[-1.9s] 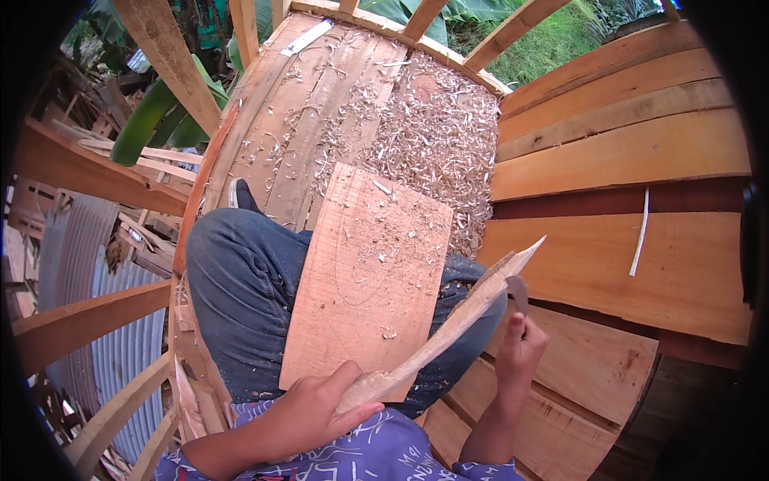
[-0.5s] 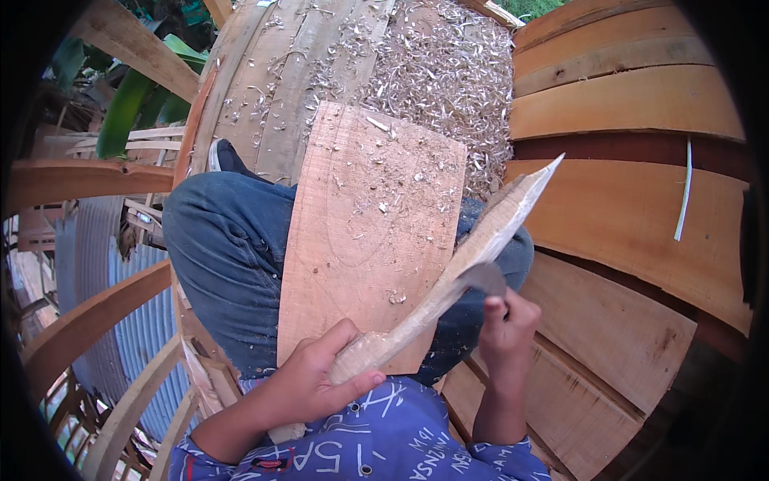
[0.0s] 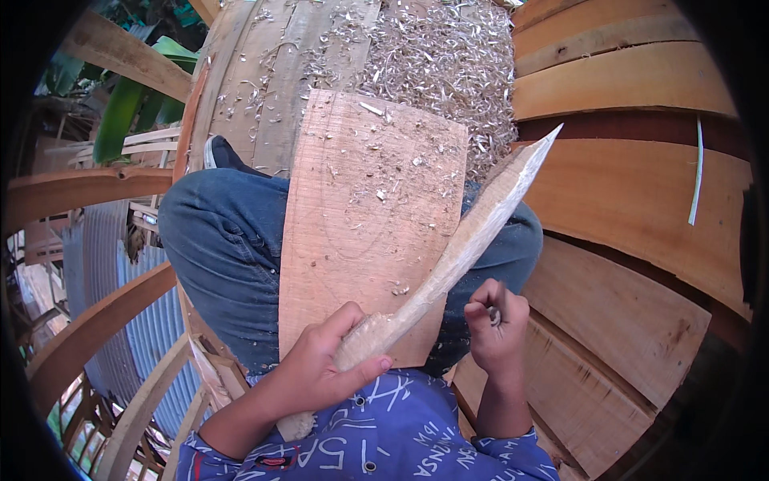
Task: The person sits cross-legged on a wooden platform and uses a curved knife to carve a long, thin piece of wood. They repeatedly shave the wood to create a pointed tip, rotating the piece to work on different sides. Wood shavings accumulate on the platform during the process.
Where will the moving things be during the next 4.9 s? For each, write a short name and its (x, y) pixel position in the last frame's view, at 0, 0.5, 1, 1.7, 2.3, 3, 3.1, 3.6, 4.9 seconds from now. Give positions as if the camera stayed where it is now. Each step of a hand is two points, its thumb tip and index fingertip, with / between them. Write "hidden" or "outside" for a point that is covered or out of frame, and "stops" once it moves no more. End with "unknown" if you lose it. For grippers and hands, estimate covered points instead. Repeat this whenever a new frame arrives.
long pointed wooden piece: (430, 290) (421, 286) (428, 292) (440, 298) (427, 286) (417, 276) (418, 272) (413, 270) (399, 253)
curved knife with wooden handle: (494, 313) (498, 286) (485, 272) (511, 265) (507, 269) (481, 276) (506, 262) (509, 255) (476, 262)
left hand: (390, 362)/(370, 345) (382, 378)/(368, 338) (372, 376)/(369, 335) (370, 377)/(368, 341) (359, 369)/(357, 332) (354, 350)/(352, 315) (355, 346)/(354, 311) (352, 340)/(355, 300) (351, 330)/(349, 287)
right hand: (461, 302)/(476, 315) (472, 319)/(484, 315) (490, 301)/(462, 309) (498, 284)/(495, 281) (502, 310)/(512, 284) (501, 312)/(502, 288) (506, 303)/(507, 278) (504, 292)/(507, 266) (476, 300)/(477, 276)

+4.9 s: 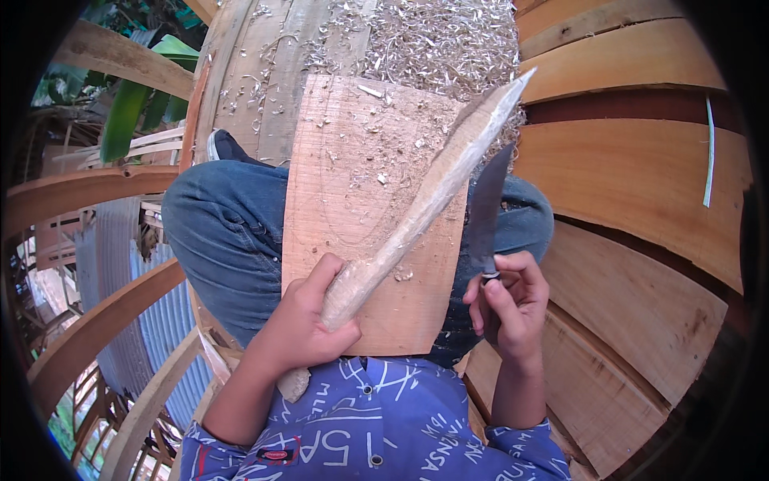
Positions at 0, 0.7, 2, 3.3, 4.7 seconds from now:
long pointed wooden piece: (402, 238) (419, 249) (431, 265) (417, 267) (437, 229)
curved knife with wooden handle: (483, 247) (490, 236) (509, 209) (495, 207) (446, 295)
left hand: (355, 318)/(352, 274) (358, 322)/(359, 278) (374, 337)/(368, 291) unknown
right hand: (484, 287)/(484, 261) (494, 277)/(490, 253) (453, 227)/(472, 197) (461, 222)/(466, 204) (446, 319)/(480, 313)

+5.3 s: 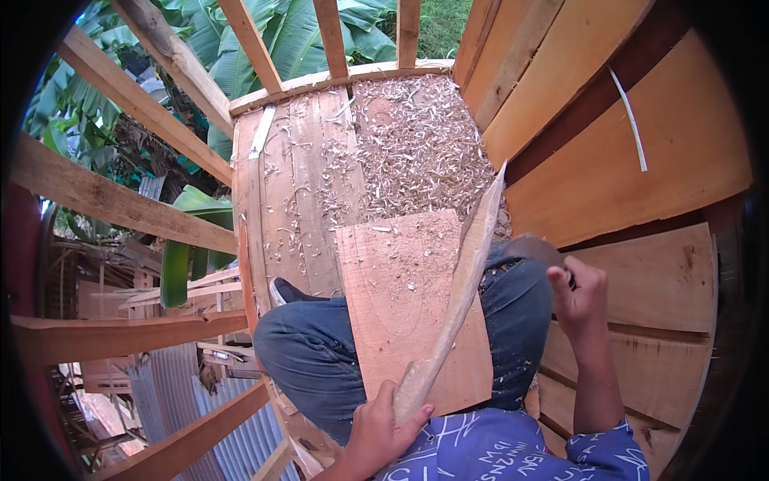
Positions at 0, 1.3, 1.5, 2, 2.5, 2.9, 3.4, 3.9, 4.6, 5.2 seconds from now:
long pointed wooden piece: (449, 331) (446, 316) (445, 312) (435, 304) (445, 313) (447, 302) (436, 300) (448, 298) (457, 300) (460, 304)
curved knife with wooden handle: (547, 256) (508, 285) (493, 297) (506, 286) (481, 293) (465, 316) (457, 349) (466, 300) (472, 300) (468, 317)
left hand: (429, 408)/(399, 399) (419, 415)/(418, 412) (417, 408)/(412, 405) (418, 400)/(404, 389) (432, 404)/(412, 385) (433, 397)/(413, 378) (419, 396)/(404, 379) (435, 397)/(417, 380) (441, 398)/(425, 381) (444, 397)/(428, 381)
right hand: (535, 275)/(561, 293) (510, 319)/(522, 306) (504, 326)/(514, 309) (506, 314)/(514, 314) (482, 311)/(518, 314) (464, 327)/(504, 321) (464, 343)/(502, 337) (464, 326)/(507, 321) (470, 327)/(501, 322) (471, 325)/(496, 315)

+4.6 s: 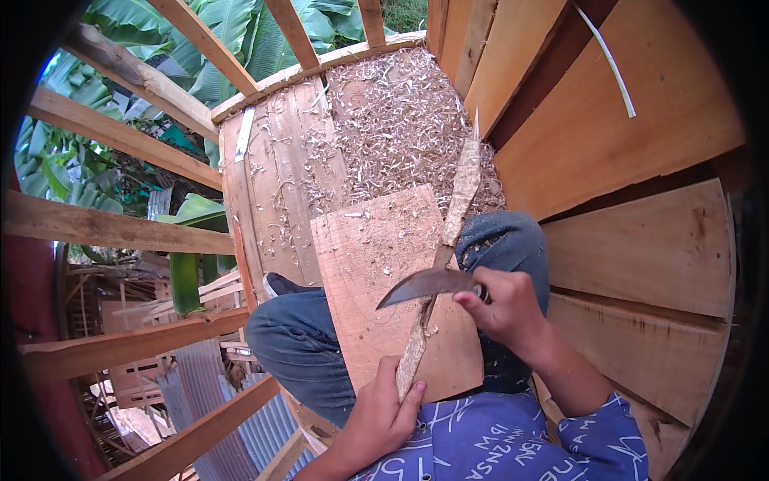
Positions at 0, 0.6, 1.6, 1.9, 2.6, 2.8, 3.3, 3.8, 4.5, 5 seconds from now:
long pointed wooden piece: (434, 281) (439, 285) (463, 290) (446, 284) (454, 279) (455, 277) (444, 274) (444, 272) (428, 291) (411, 289)
curved knife with wooden handle: (448, 281) (445, 299) (455, 313) (470, 262) (449, 315) (454, 309) (504, 236) (485, 254) (457, 321) (488, 238)
left hand: (421, 386)/(405, 368) (425, 384)/(409, 368) (431, 383)/(422, 370) (427, 383)/(415, 366) (430, 386)/(424, 372) (428, 388)/(423, 376) (426, 380)/(416, 364) (433, 377)/(405, 352) (409, 392)/(386, 362) (404, 388)/(386, 360)
right hand: (445, 311)/(484, 303) (448, 309)/(479, 295) (468, 305)/(500, 296) (467, 290)/(507, 280) (465, 301)/(504, 285) (468, 299)/(502, 285) (495, 257)/(516, 275) (471, 286)/(500, 286) (502, 336)/(493, 290) (508, 308)/(509, 271)

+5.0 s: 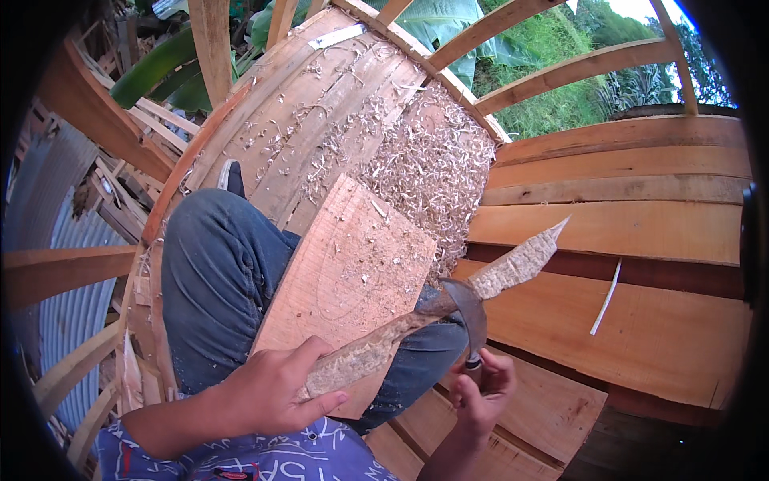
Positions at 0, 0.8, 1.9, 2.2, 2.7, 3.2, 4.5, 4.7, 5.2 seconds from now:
long pointed wooden piece: (411, 321) (415, 324) (417, 320) (410, 315) (405, 318) (398, 316) (380, 326) (368, 321) (355, 313)
curved knife with wooden handle: (475, 327) (404, 358) (413, 349) (441, 334) (444, 318) (473, 305) (477, 327) (407, 320) (399, 330)
left hand: (342, 398)/(329, 359) (350, 396)/(338, 355) (350, 402)/(335, 364) (349, 396)/(336, 362) (349, 393)/(337, 360) (347, 393)/(331, 357) (328, 413)/(310, 376) (322, 407)/(305, 371) (305, 401)/(297, 366)
right hand: (449, 380)/(472, 357) (443, 385)/(462, 367) (451, 374)/(465, 358) (435, 376)/(449, 358) (423, 357)/(432, 339) (445, 332)/(453, 320) (420, 353)/(421, 356) (397, 360)/(405, 357) (413, 352)/(411, 356)

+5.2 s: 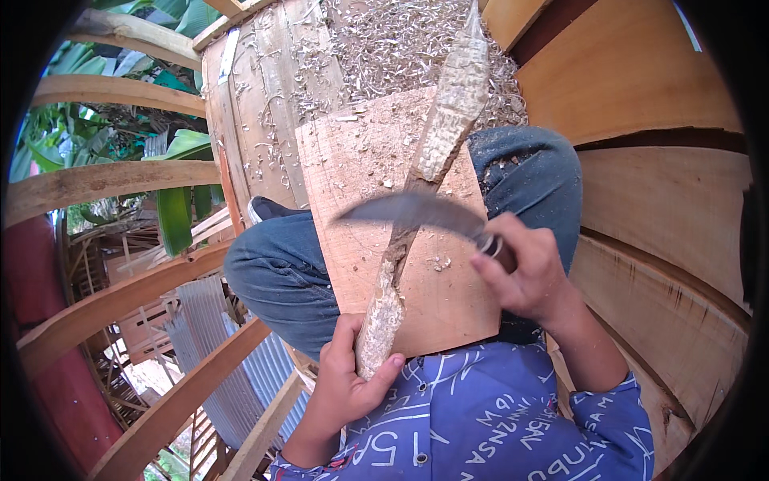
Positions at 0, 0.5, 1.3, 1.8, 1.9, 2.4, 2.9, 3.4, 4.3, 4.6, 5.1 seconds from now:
long pointed wooden piece: (404, 231) (419, 228) (346, 219) (381, 238) (400, 255) (407, 242) (398, 246) (458, 254) (349, 10) outside outside
curved knife with wooden handle: (451, 218) (461, 188) (490, 192) (408, 265) (437, 229) (435, 239) (421, 275) (532, 179) (526, 134) outside hidden
left hand: (401, 354)/(377, 322) (419, 348)/(379, 321) (387, 342)/(381, 341) (409, 339)/(394, 340) (416, 340)/(401, 343) (419, 348)/(406, 344) (417, 342)/(406, 341) (434, 346)/(422, 337) (337, 76)/(355, 90) (340, 89)/(359, 84) (362, 110)/(371, 102)
right hand: (481, 233)/(495, 235) (426, 244)/(443, 237) (466, 224)/(464, 237) (449, 233)/(462, 240) (464, 216)/(475, 226) (453, 229)/(469, 243) (451, 232)/(467, 242) (495, 178)/(509, 204) (503, 143)/(547, 175) outside/(558, 14) outside

